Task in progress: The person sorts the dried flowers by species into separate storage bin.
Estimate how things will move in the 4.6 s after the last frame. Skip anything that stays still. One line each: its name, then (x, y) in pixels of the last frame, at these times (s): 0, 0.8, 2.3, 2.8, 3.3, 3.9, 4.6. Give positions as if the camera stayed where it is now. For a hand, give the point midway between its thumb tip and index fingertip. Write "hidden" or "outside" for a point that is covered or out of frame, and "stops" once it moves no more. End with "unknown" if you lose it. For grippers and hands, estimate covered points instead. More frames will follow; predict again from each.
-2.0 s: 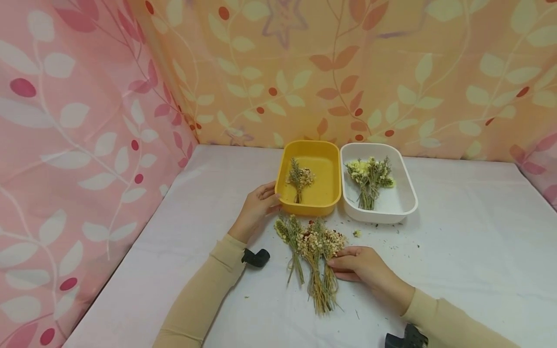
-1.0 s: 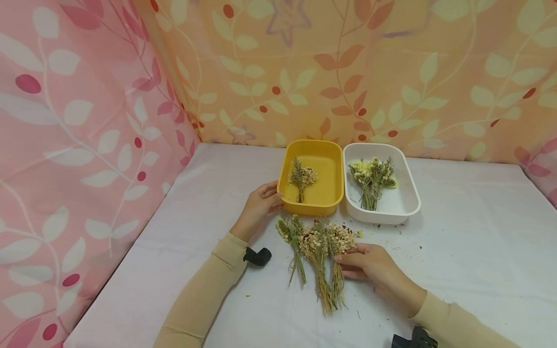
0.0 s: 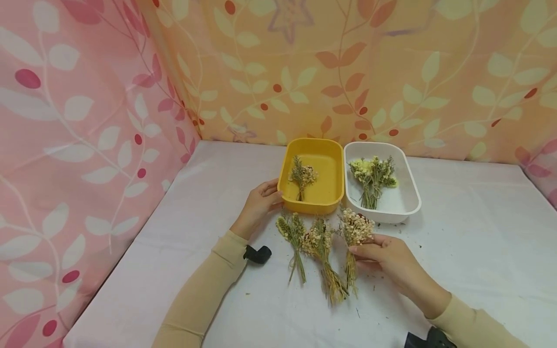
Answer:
cream dried flower bunch: (353, 243) (363, 229) (381, 207) (365, 194) (351, 181) (330, 171) (318, 164)
right hand: (350, 250) (359, 234) (380, 215) (363, 203) (352, 184) (331, 173) (321, 164)

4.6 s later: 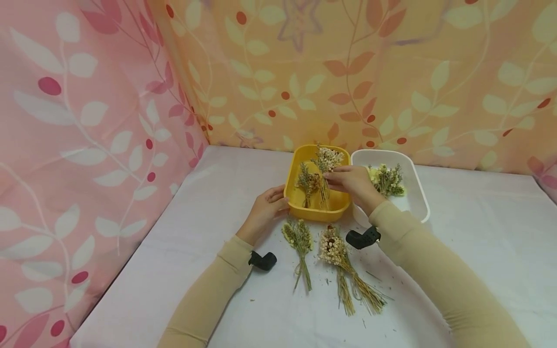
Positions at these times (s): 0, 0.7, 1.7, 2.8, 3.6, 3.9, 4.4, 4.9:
cream dried flower bunch: (326, 170) (317, 174) (314, 182) (320, 183) stops
right hand: (328, 170) (317, 174) (314, 183) (318, 183) (336, 207) (340, 216) (349, 233) (353, 250)

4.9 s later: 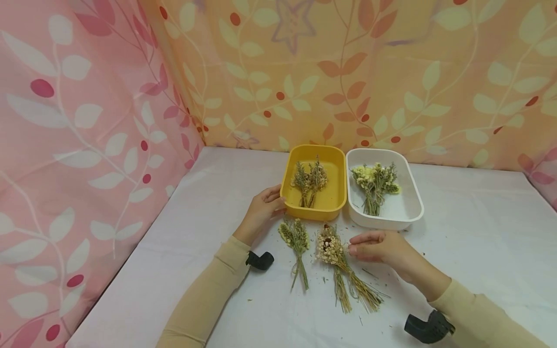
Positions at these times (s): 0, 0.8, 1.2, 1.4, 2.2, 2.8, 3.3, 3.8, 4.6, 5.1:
cream dried flower bunch: (341, 262) (341, 262) (341, 262) (343, 261) (349, 249) (344, 225) (333, 193) (318, 175) (310, 174) (309, 176)
right hand: (349, 248) (348, 266) (347, 271) (346, 272) (354, 253) (350, 228) (338, 197) (321, 177) (312, 174) (311, 176)

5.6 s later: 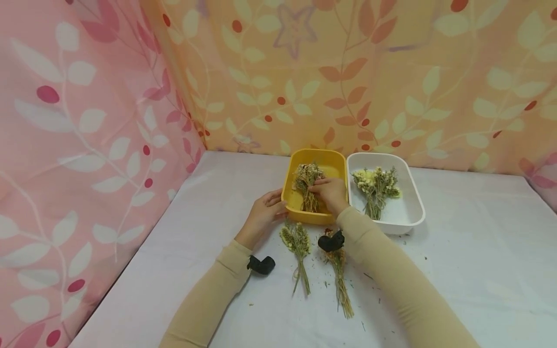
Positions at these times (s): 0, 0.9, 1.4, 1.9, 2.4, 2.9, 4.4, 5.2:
right hand: (310, 185) (313, 189) (315, 202) (323, 217) (333, 231) (339, 246) (334, 269) (331, 268)

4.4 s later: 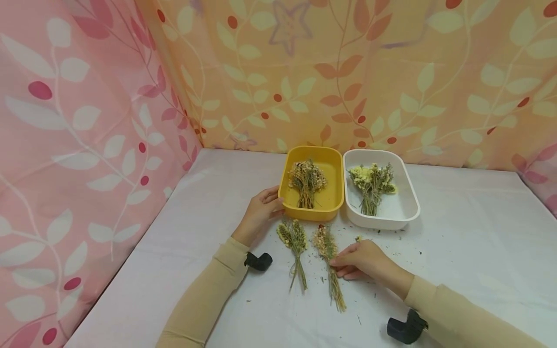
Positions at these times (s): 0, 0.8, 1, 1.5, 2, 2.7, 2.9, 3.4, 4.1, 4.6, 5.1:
cream and green dried flower bunch: (330, 260) (327, 258) (326, 257) (324, 255) (332, 249) (350, 221) (354, 213) (356, 200) (346, 185) (336, 177) (324, 174)
right hand: (330, 265) (327, 264) (327, 263) (326, 261) (331, 254) (350, 226) (354, 217) (354, 203) (346, 188) (335, 178) (326, 173)

